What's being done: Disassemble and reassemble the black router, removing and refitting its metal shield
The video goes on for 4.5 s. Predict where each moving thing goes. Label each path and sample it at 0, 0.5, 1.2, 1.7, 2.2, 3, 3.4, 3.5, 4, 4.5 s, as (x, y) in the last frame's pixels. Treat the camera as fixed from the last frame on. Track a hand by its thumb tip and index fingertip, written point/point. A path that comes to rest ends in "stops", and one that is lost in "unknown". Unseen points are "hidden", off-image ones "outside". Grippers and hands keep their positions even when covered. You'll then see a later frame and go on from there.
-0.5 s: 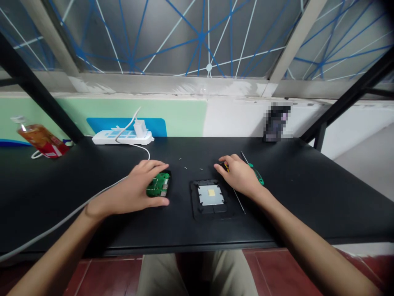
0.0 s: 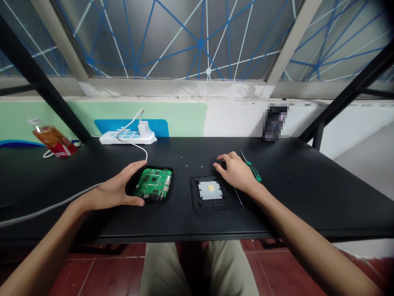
green circuit board: (153, 184) (163, 194) (192, 193) (194, 193) (193, 193) (193, 192) stops
black router case shell: (153, 186) (162, 194) (191, 195) stops
black router cover with metal shield: (211, 192) (211, 192) (228, 194) (231, 194) (225, 193) stops
left hand: (146, 200)/(147, 162) (158, 210)/(158, 172) (190, 213)/(185, 173) (189, 214)/(184, 169) (189, 214)/(185, 170) (189, 215)/(185, 170) (189, 216)/(185, 172) (188, 216)/(185, 170) (188, 217)/(183, 170) (188, 217)/(181, 167)
right hand: (216, 164)/(218, 160) (217, 162)/(217, 160) (222, 156)/(221, 156) (224, 155)/(222, 155) (211, 221)/(203, 186) (216, 208)/(205, 190) (215, 209)/(207, 190) (215, 209)/(207, 190) (215, 208)/(204, 184) (212, 196)/(199, 167)

